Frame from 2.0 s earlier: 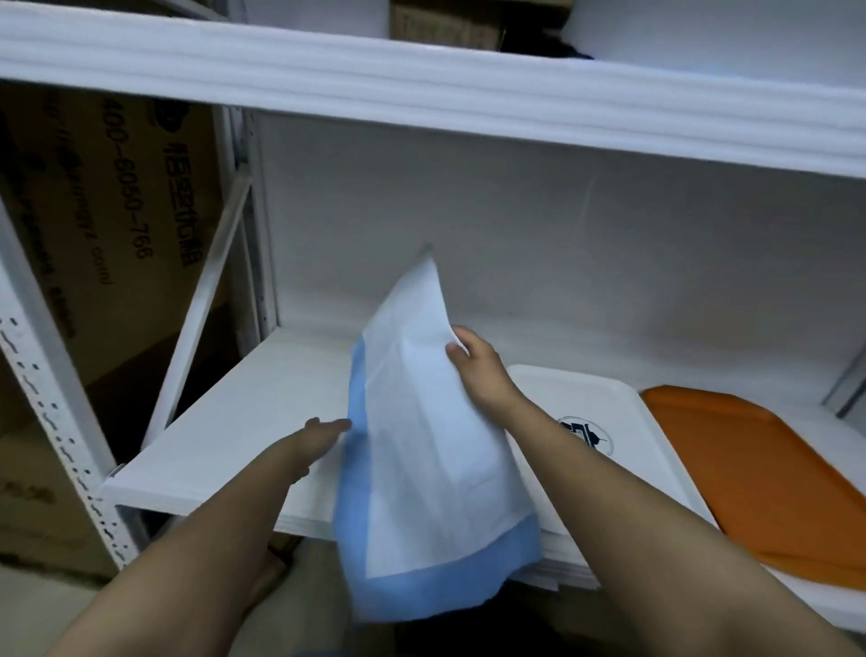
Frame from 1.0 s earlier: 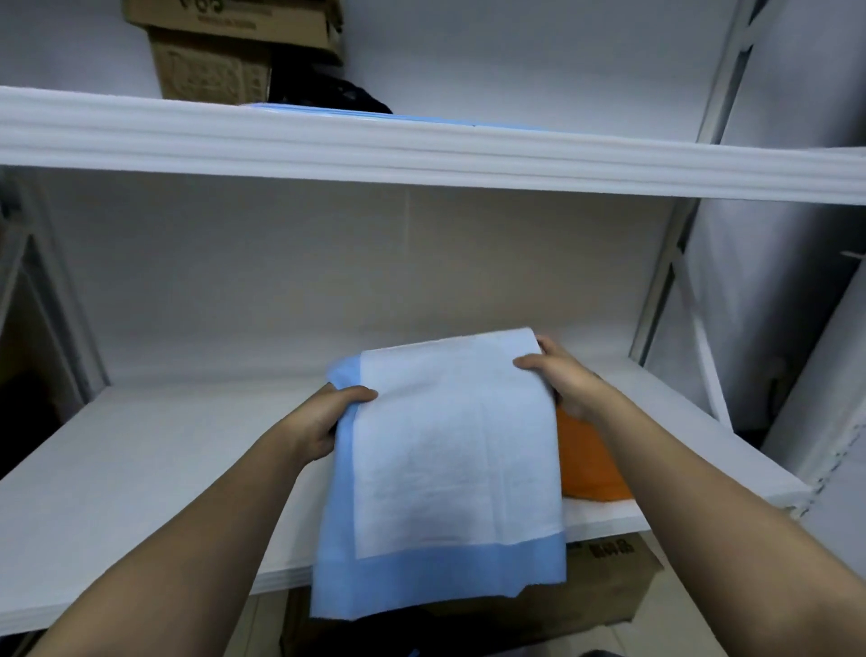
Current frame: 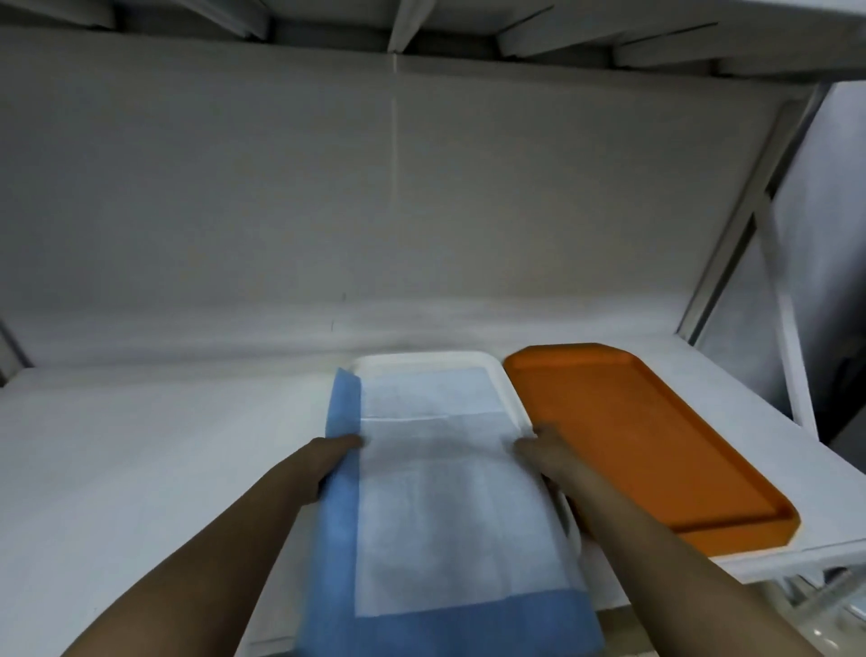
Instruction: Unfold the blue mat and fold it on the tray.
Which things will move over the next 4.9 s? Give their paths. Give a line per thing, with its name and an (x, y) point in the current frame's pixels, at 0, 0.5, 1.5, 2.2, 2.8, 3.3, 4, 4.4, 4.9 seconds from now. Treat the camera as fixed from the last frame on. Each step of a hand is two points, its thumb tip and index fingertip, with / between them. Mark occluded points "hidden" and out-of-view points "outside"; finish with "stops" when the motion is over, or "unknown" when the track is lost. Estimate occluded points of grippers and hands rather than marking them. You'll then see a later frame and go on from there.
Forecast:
white pad with blue border: (440, 494) (439, 465) (435, 471) (433, 462) (436, 465) (431, 460) (440, 463) (441, 456) (441, 464)
left hand: (374, 445)/(364, 459) (360, 438)/(347, 403) (445, 463)/(424, 425) (422, 404)/(402, 386) (415, 393)/(399, 367) (428, 386)/(422, 361) (451, 481)/(436, 441) (434, 517)/(412, 464) (396, 537)/(405, 510)
right hand: (510, 441)/(536, 425) (519, 429)/(507, 421) (452, 435)/(460, 407) (440, 393)/(455, 373) (448, 384)/(460, 364) (433, 382)/(428, 362) (444, 459)/(457, 426) (456, 483)/(479, 444) (504, 530)/(490, 523)

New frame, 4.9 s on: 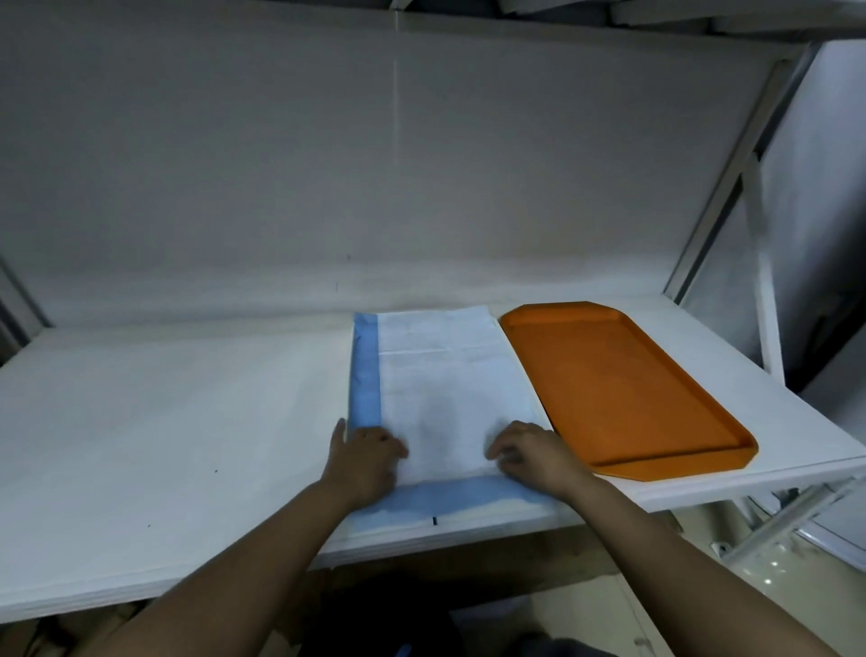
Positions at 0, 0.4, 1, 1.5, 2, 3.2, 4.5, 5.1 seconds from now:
white pad with blue border: (444, 404) (446, 404) (440, 400) (439, 402) (440, 403) (410, 413) (173, 439) (142, 438)
white plastic tray: hidden hidden hidden hidden hidden (418, 409) (177, 432) (161, 432)
left hand: (405, 463)/(412, 444) (402, 534)/(397, 493) (343, 520)/(360, 511) (405, 452)/(383, 475) (424, 455)/(406, 411) (304, 413)/(299, 413) (80, 441)/(20, 450) (441, 412)/(410, 381)
right hand: (499, 458)/(487, 453) (482, 506)/(474, 462) (504, 482)/(477, 458) (504, 429)/(515, 447) (485, 432)/(500, 406) (507, 408)/(514, 401) (277, 438)/(280, 428) (545, 414)/(557, 392)

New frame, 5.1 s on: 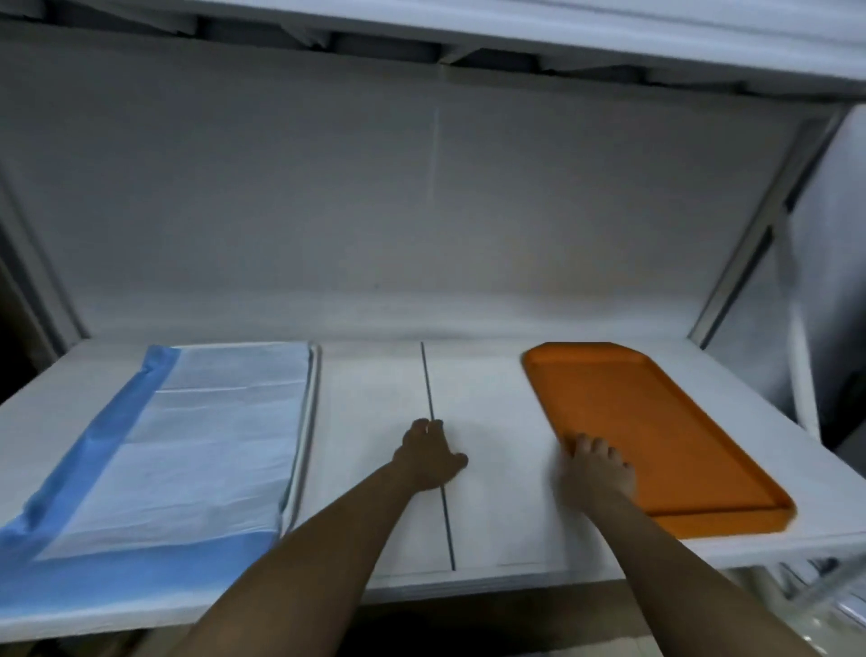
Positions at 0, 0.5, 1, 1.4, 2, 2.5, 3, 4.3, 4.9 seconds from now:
orange plastic tray: (647, 431) (612, 436) (479, 438) (438, 455) (396, 454) (386, 454) stops
left hand: (464, 450)/(433, 415) (490, 453)/(472, 439) (394, 444)/(406, 470) (321, 490)/(324, 486) (273, 493)/(276, 489) (268, 491)/(264, 485) (289, 347)/(299, 348) outside outside
right hand: (570, 458)/(583, 436) (549, 461)/(541, 461) (374, 488)/(387, 485) (537, 463)/(546, 449) (499, 453)/(496, 443) (475, 462)/(479, 454) (460, 320)/(454, 325) outside unknown

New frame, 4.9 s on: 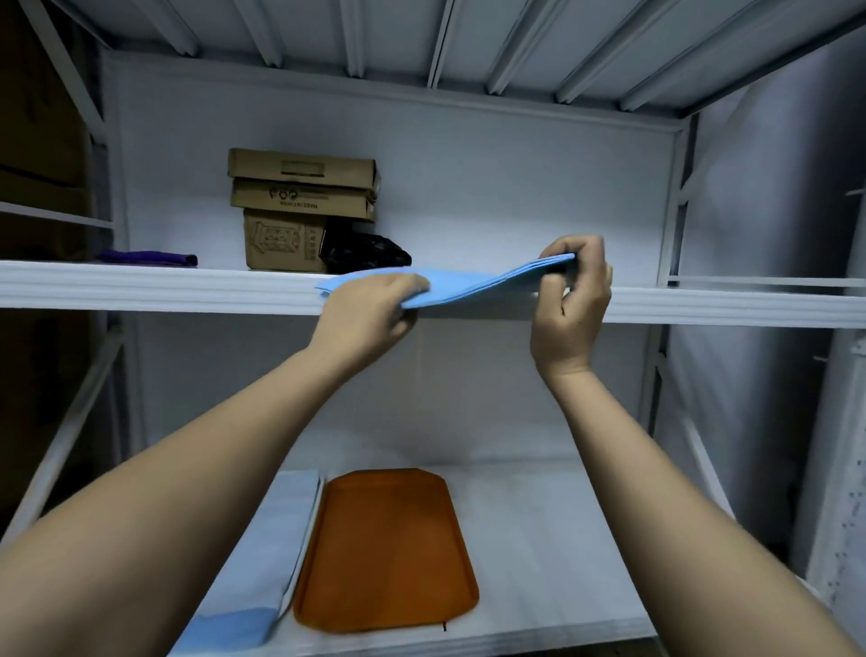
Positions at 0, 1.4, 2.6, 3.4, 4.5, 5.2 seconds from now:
blue mat with white inner side: (453, 283) (454, 519) (531, 570) (504, 524) (527, 541) (550, 520)
left hand: (406, 307)/(421, 285) (450, 462)/(447, 472) (500, 535)/(474, 519) (473, 461)/(465, 454) (532, 576)/(522, 539) (526, 502)/(517, 484)
right hand: (557, 274)/(548, 257) (446, 543)/(451, 466) (535, 497)/(532, 494) (505, 542)/(515, 518) (567, 541)/(565, 536) (579, 488)/(575, 486)

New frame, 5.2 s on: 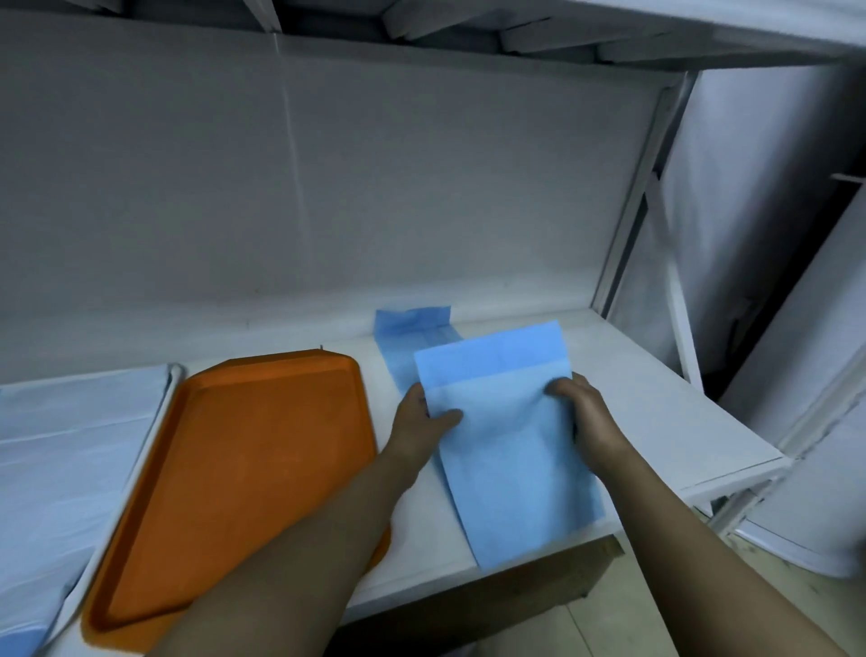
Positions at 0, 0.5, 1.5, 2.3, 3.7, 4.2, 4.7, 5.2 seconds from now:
blue mat with white inner side: (494, 413) (509, 439) (427, 428) (489, 456) (496, 454) (463, 418) (444, 411) (433, 417)
left hand: (462, 409)/(450, 383) (461, 399)/(456, 398) (337, 365)/(315, 378) (256, 436)/(259, 390) (381, 406)/(385, 400) (314, 408)/(324, 402) unknown
right hand: (541, 385)/(535, 380) (578, 360)/(584, 402) (518, 457)/(516, 454) (551, 464)/(583, 468) (502, 361)/(505, 370) (461, 340)/(472, 330) (439, 412)/(450, 384) (453, 431)/(466, 399)

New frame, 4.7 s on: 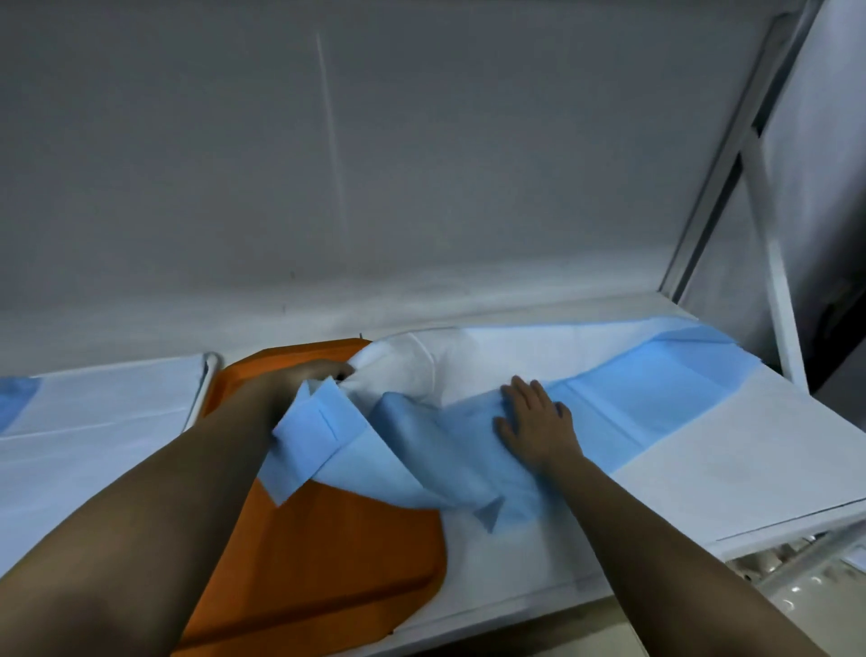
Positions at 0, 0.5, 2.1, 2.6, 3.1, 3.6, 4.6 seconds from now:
blue mat with white inner side: (501, 413) (490, 421) (523, 447) (520, 446) (491, 450) (525, 445) (509, 444)
right hand: (495, 414)/(506, 381) (517, 441)/(525, 400) (317, 509)/(324, 453) (390, 400)/(386, 403) (401, 370)/(383, 345) (431, 433)/(421, 421) (372, 402)/(371, 374)

